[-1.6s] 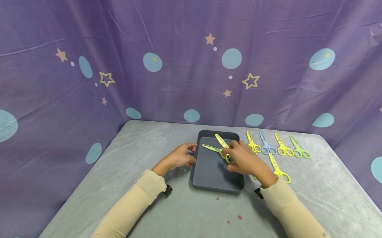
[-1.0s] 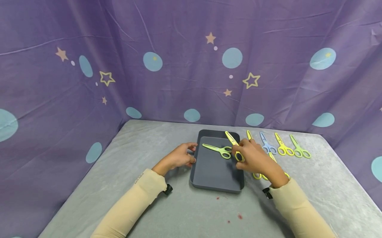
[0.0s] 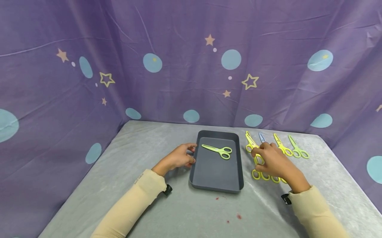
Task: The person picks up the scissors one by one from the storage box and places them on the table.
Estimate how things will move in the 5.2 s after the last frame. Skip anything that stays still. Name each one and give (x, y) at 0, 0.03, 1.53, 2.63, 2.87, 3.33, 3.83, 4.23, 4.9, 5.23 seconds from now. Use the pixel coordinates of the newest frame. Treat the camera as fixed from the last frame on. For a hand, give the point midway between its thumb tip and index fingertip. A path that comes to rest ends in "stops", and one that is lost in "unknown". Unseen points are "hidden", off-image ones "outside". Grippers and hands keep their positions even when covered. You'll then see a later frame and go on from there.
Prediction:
yellow scissors: (255, 147) (256, 148) (288, 161) (292, 168) stops
right hand: (251, 162) (251, 162) (282, 174) (285, 179) (278, 171) (261, 156) (242, 147) (228, 147) (212, 150) (209, 151)

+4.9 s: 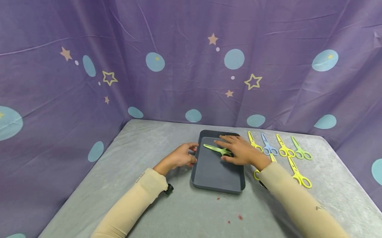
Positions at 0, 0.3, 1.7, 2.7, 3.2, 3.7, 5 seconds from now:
light green scissors: (220, 150) (220, 151) (216, 156) (216, 156) (215, 155) (217, 150) (246, 143)
right hand: (214, 150) (211, 151) (205, 160) (214, 166) (213, 166) (215, 162) (241, 155)

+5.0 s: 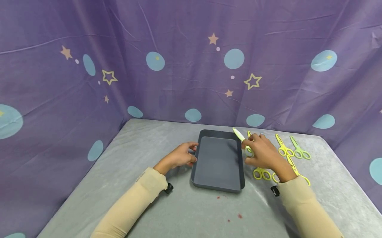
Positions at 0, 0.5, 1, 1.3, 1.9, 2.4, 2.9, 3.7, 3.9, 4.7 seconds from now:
light green scissors: (245, 142) (258, 144) (273, 146) (281, 148) (293, 153) (305, 158) (312, 165) (313, 171) stops
right hand: (241, 154) (254, 156) (268, 159) (275, 161) (284, 165) (296, 170) (303, 177) (307, 182) (307, 182) (302, 176)

